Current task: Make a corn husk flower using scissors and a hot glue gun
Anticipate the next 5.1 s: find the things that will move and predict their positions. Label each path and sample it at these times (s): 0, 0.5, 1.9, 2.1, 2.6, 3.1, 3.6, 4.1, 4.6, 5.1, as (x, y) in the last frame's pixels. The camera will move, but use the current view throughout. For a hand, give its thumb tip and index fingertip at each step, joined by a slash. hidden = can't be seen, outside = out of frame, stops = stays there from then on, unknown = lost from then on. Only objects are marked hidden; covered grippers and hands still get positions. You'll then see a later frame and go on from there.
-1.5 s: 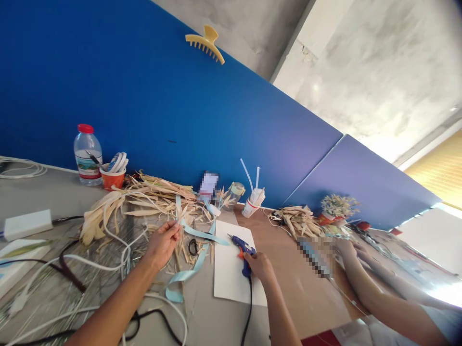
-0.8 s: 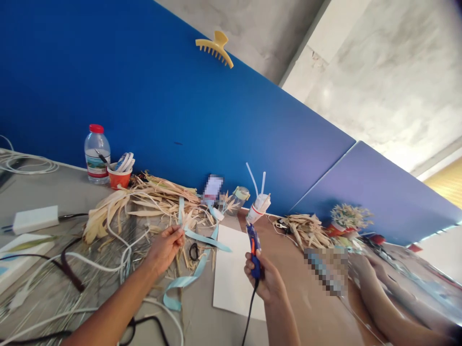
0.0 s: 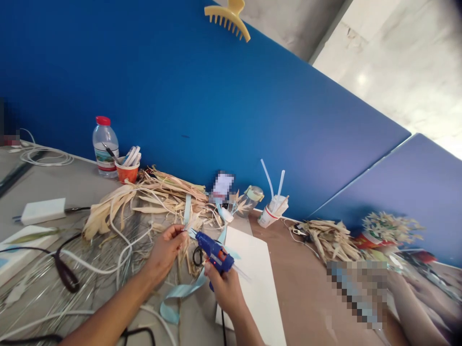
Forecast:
blue hot glue gun: (215, 253) (205, 257) (210, 255) (211, 254) (210, 256) (211, 254) (212, 254) (211, 254) (211, 256) (223, 250)
long light blue ribbon: (198, 282) (188, 289) (192, 287) (191, 288) (191, 288) (191, 288) (192, 288) (192, 287) (193, 285) (203, 279)
right hand: (207, 263)/(205, 260) (201, 265)/(199, 259) (206, 263)/(205, 264) (205, 262)/(204, 262) (205, 263)/(202, 260) (207, 262)/(205, 264) (208, 262)/(205, 261) (208, 261)/(205, 261) (207, 263)/(206, 266) (217, 257)/(213, 258)

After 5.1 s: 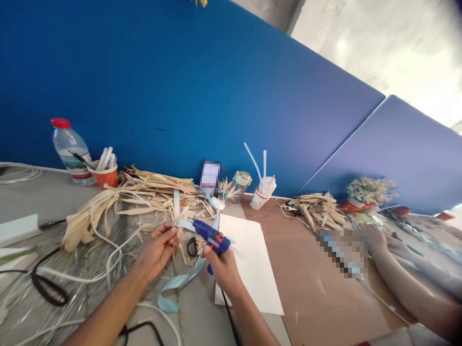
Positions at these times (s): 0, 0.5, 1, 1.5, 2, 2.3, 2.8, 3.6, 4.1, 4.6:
blue hot glue gun: (212, 238) (256, 244) (257, 250) (254, 255) stops
corn husk flower: (178, 218) (177, 217) (176, 216) (174, 218) (180, 223) (183, 223) (186, 224) (196, 226) stops
left hand: (179, 229)/(173, 227) (171, 225)/(170, 226) (173, 227)/(171, 226) (175, 229)/(172, 228) (180, 240)/(177, 237) (181, 237)/(179, 234) (187, 234)/(183, 233) (192, 249)/(198, 234) (189, 241)/(194, 230) (191, 239)/(194, 228)
right hand: (207, 246)/(204, 248) (257, 244)/(254, 249) (257, 244)/(253, 251) (260, 253)/(263, 265) (189, 227)/(184, 227) (187, 236)/(186, 235) (188, 239)/(185, 239) (196, 232)/(195, 238) (200, 232)/(200, 241) (195, 238)/(193, 245)

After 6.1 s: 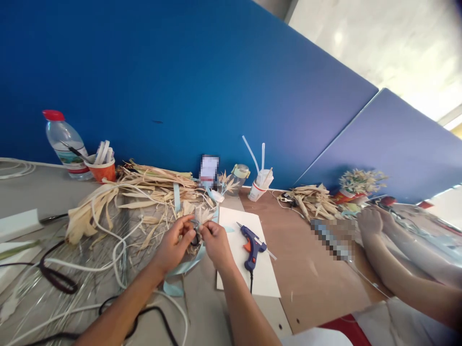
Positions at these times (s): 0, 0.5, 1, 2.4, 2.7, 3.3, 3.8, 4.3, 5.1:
corn husk flower: (198, 217) (189, 222) (188, 221) (186, 218) (185, 217) (185, 220) stops
left hand: (194, 230)/(195, 217) (197, 230)/(196, 232) (196, 228)/(193, 234) (193, 230)/(193, 225) (192, 229)/(192, 223) (187, 229)/(191, 227) (194, 229)/(194, 224) (192, 227)/(193, 226) (194, 228)/(195, 229)
right hand: (201, 226)/(202, 236) (195, 234)/(190, 242) (194, 236)/(190, 241) (195, 235)/(190, 236) (191, 236)/(187, 234) (193, 234)/(188, 236) (197, 232)/(194, 235) (198, 228)/(198, 234) (198, 229)/(201, 235)

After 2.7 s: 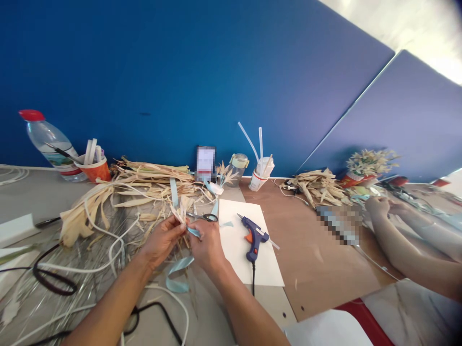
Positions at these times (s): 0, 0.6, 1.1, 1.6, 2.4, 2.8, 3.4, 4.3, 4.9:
blue hot glue gun: (256, 235) (256, 235) (256, 235) (256, 235) (256, 235) (256, 235) (256, 235) (254, 233) (262, 227)
long light blue ribbon: (188, 260) (188, 261) (190, 260) (192, 258) (193, 259) (192, 258) (195, 255) (200, 245) (198, 247)
right hand: (188, 232)/(183, 230) (189, 230)/(183, 233) (193, 227)/(190, 231) (193, 224)/(193, 230) (193, 225)/(197, 231) (192, 226)/(196, 233) (196, 225)/(195, 232) (252, 235)/(257, 247) (260, 232)/(263, 236)

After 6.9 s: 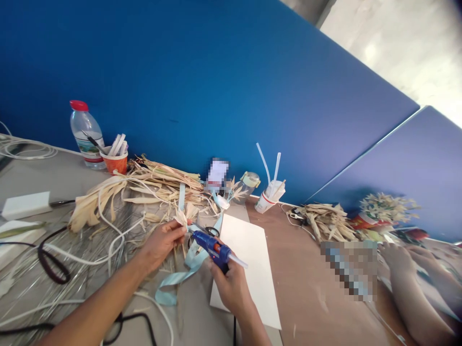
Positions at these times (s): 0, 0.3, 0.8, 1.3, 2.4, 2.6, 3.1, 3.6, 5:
blue hot glue gun: (214, 249) (216, 249) (217, 248) (216, 248) (252, 260) stops
corn husk flower: (183, 219) (182, 218) (183, 219) (184, 220) (181, 218) (180, 218) (192, 228) stops
long light blue ribbon: (196, 259) (197, 259) (197, 260) (196, 259) (198, 258) (197, 257) (194, 264) (192, 271) (182, 276)
left hand: (190, 229)/(192, 222) (188, 228)/(191, 222) (189, 228)/(192, 223) (191, 229)/(194, 225) (187, 227)/(189, 222) (187, 226)/(190, 222) (195, 239)/(200, 235) (196, 240)/(198, 239) (196, 241)/(194, 240)
right hand: (211, 263)/(214, 239) (212, 263)/(214, 240) (213, 261)/(213, 243) (213, 262)/(214, 242) (253, 250)/(247, 263) (252, 257)/(257, 276) (208, 229)/(196, 233) (198, 242)/(200, 248) (190, 250)/(186, 249)

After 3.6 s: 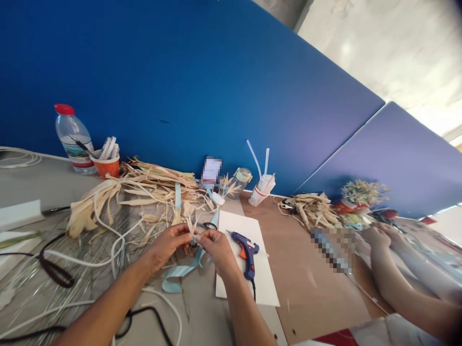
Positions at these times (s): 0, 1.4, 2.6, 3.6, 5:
long light blue ribbon: (194, 263) (185, 269) (193, 267) (196, 262) (194, 263)
left hand: (196, 235)/(197, 234) (196, 236)/(193, 236) (196, 236)/(197, 239) (191, 226)/(188, 223) (195, 232)/(192, 237)
right hand: (198, 237)/(200, 242) (191, 245)/(187, 245) (192, 240)/(195, 243) (203, 239)/(201, 242) (207, 240)/(201, 240)

